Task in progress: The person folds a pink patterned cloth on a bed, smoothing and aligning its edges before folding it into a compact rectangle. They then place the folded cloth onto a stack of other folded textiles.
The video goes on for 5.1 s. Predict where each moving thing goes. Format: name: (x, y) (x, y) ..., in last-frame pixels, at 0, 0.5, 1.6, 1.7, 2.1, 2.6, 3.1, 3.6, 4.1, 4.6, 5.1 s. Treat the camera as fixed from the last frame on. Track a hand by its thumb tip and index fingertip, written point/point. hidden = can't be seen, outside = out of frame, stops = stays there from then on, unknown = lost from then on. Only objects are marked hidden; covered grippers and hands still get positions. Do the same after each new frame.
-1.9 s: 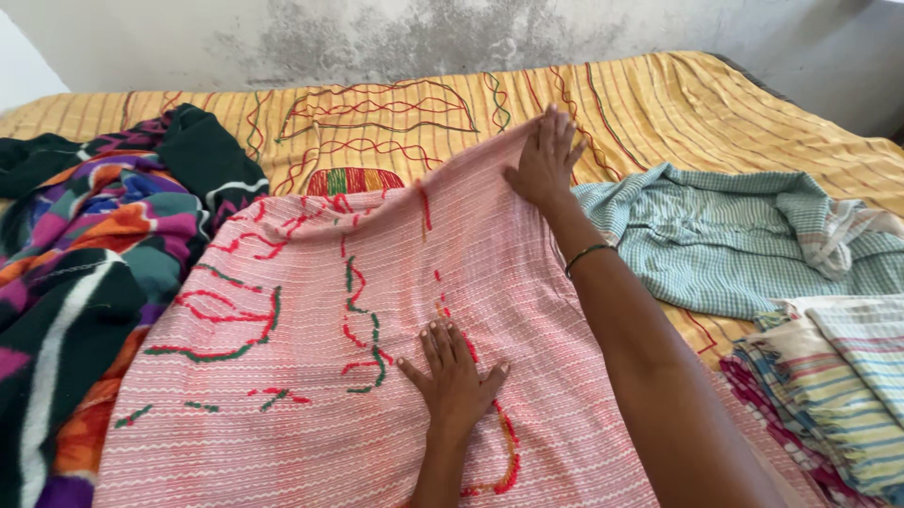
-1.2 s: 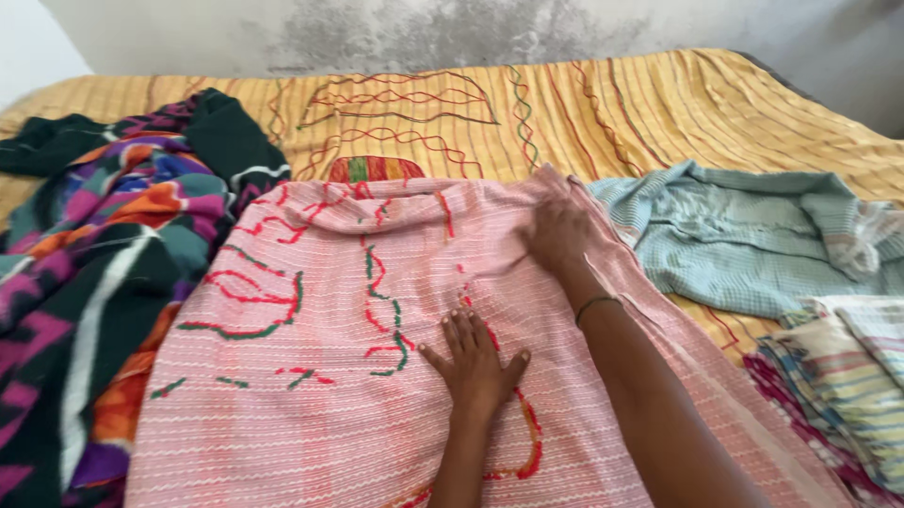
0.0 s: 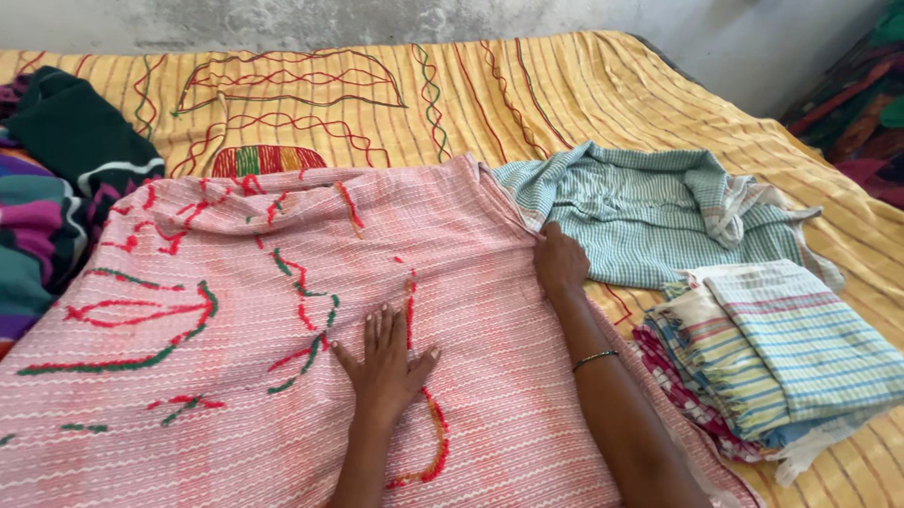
pink patterned cloth: (339, 364) (337, 366) (339, 366) (339, 365) (337, 365) (338, 364) (344, 353) (349, 365) (352, 351) (351, 353) (350, 362)
left hand: (438, 352)/(395, 311) (440, 353)/(396, 313) (440, 354)/(397, 313) (439, 354)/(394, 313) (440, 354)/(395, 314) (440, 353)/(395, 312) (435, 349)/(394, 312) (437, 351)/(398, 311) (437, 358)/(399, 317) (441, 349)/(423, 318) (443, 360)/(419, 320)
right hand: (542, 241)/(547, 235) (549, 231)/(552, 222) (504, 248)/(485, 219) (502, 244)/(489, 212) (511, 222)/(518, 195) (497, 221)/(508, 212) (523, 208)/(532, 205) (547, 321)/(555, 308) (577, 301)/(583, 294) (594, 299)/(580, 290) (519, 321)/(509, 312)

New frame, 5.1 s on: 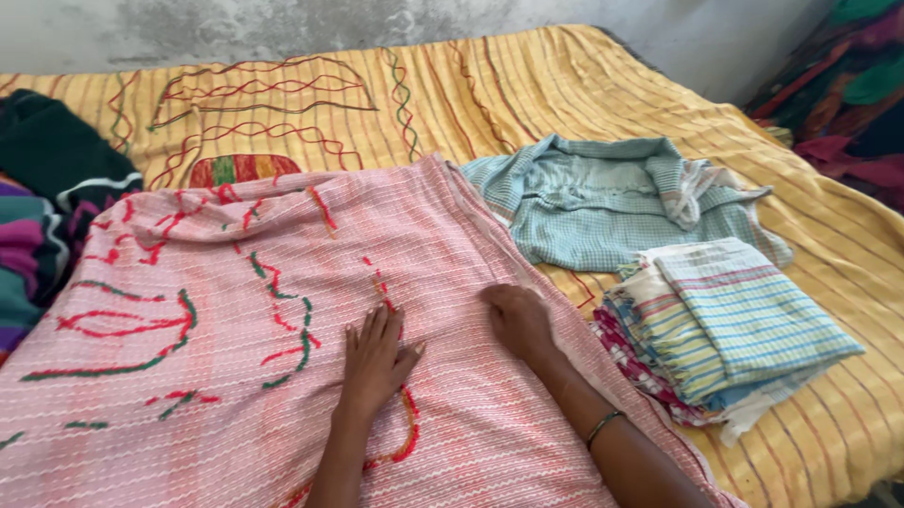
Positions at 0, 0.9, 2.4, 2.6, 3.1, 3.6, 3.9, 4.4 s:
pink patterned cloth: (332, 353) (342, 364) (360, 449) (369, 466) (333, 457) (346, 430) (351, 429) (358, 429)
left hand: (421, 346)/(398, 311) (427, 343)/(402, 307) (412, 468)/(370, 431) outside/(374, 468) outside/(373, 488) outside/(409, 503) outside/(438, 486) outside/(467, 483)
right hand: (490, 306)/(480, 298) (505, 291)/(518, 258) (528, 364)/(543, 325) (538, 385)/(549, 347) (558, 412)/(568, 376) (584, 376)/(595, 364) (596, 352)/(605, 346) (614, 360)/(610, 348)

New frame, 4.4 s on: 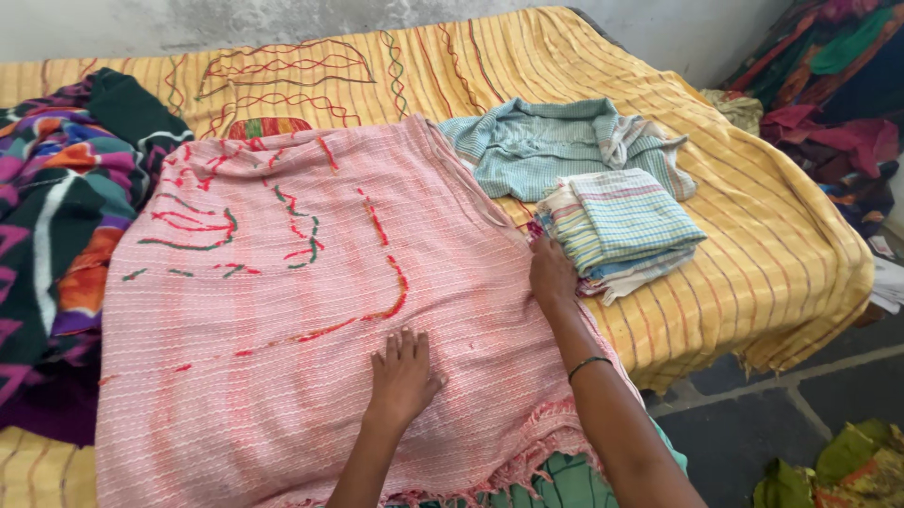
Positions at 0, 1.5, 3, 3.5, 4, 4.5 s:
pink patterned cloth: (346, 303) (361, 307) (404, 308) (409, 312) (383, 321) (387, 315)
left hand: (444, 379)/(420, 332) (161, 450)/(136, 457) (293, 350)/(264, 336) (234, 369)/(206, 312) (258, 376)/(237, 376) (217, 375)/(196, 377)
right hand: (539, 256)/(537, 248) (440, 296)/(447, 266) (295, 436)/(297, 348) (320, 365)/(297, 351) (281, 418)/(295, 354) (376, 407)/(379, 370)

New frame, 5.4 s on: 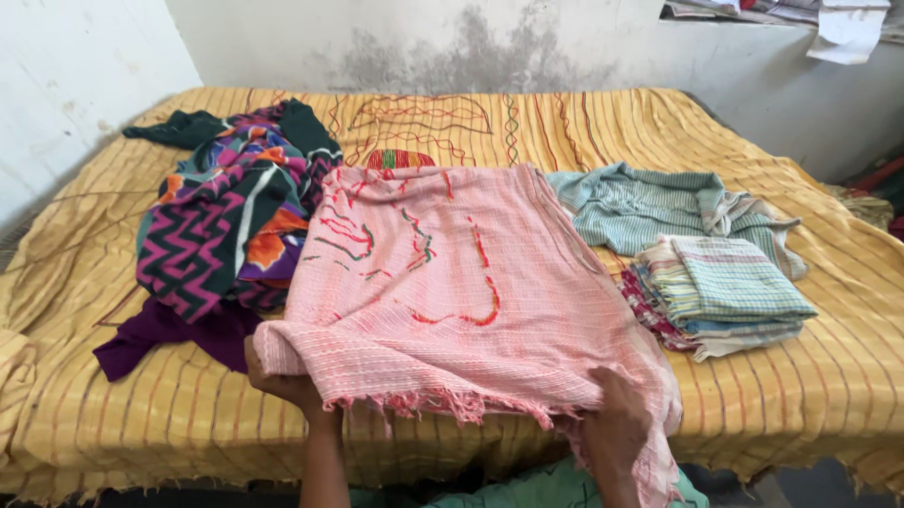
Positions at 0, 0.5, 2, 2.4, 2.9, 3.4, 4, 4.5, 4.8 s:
pink patterned cloth: (463, 303) (442, 320) (454, 310) (449, 312) (442, 307) (463, 358) (472, 354) (480, 325) (478, 306)
left hand: (298, 331)/(289, 326) (280, 362)/(284, 351) (329, 345)/(309, 327) (428, 422)/(446, 370) (418, 396)/(437, 365) (463, 459)/(460, 409) (435, 348)/(404, 319) (441, 285)/(413, 262) (440, 254)/(411, 232)
right hand: (588, 400)/(592, 370) (623, 396)/(644, 370) (538, 363)/(540, 347) (597, 381)/(581, 353) (605, 379)/(592, 359) (640, 454)/(630, 419) (493, 347)/(509, 306) (481, 283)/(505, 251) (475, 255)/(501, 221)

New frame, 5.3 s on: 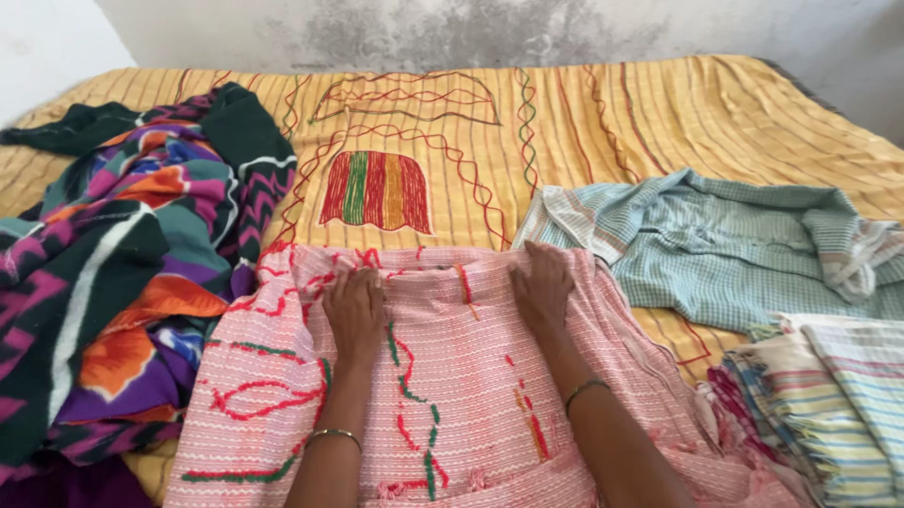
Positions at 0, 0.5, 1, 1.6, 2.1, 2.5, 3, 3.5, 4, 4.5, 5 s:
pink patterned cloth: (445, 395) (447, 395) (448, 385) (449, 388) (459, 377) (448, 394) (454, 403) (461, 401) (452, 398) (451, 390) (447, 391)
left hand: (378, 282)/(369, 265) (372, 278)/(367, 267) (353, 237)/(342, 224) (377, 286)/(369, 268) (356, 264)/(348, 259) (349, 269)/(348, 257) (341, 275)/(329, 248) (349, 277)/(332, 254) (343, 276)/(328, 255) stops
right hand: (507, 267)/(523, 242) (494, 259)/(497, 247) (519, 223)/(525, 223) (555, 245)/(556, 230) (591, 219)/(600, 216) (601, 220)/(613, 201) (522, 259)/(526, 248) (533, 259)/(553, 233) (495, 268)/(513, 228) (494, 271)/(520, 232) (508, 268)/(533, 233)

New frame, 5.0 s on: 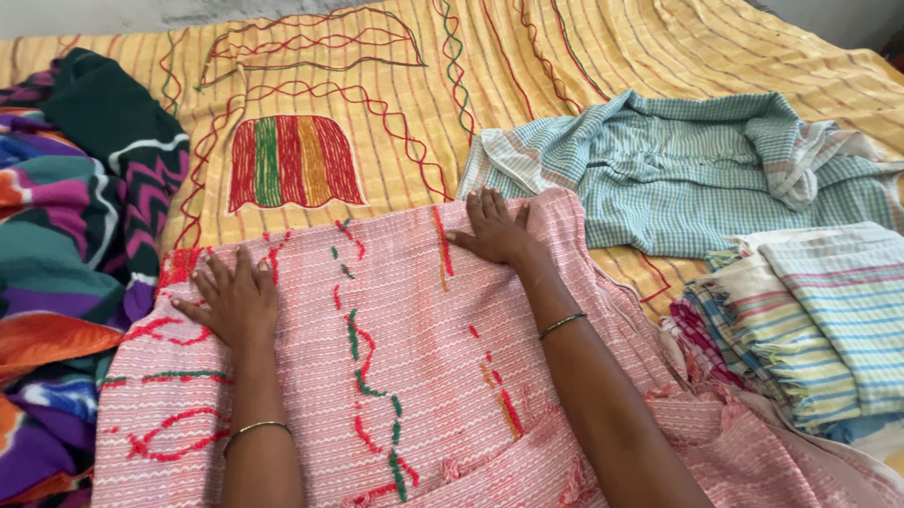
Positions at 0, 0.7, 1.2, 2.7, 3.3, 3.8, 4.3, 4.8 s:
pink patterned cloth: (403, 374) (408, 378) (408, 374) (410, 375) (409, 373) (410, 373) (410, 373) (434, 392)
left hand: (263, 267)/(241, 246) (269, 258)/(263, 237) (248, 271)/(236, 249) (252, 267)/(232, 247) (252, 267)/(211, 253) (253, 267)/(213, 252) (367, 255)/(332, 227) (363, 276)/(329, 247)
right hand: (451, 235)/(474, 192) (539, 213)/(557, 196) (538, 189)/(554, 163) (457, 208)/(498, 178) (413, 241)/(444, 199) (439, 220)/(475, 185) (399, 263)/(417, 212) (406, 270)/(425, 219)

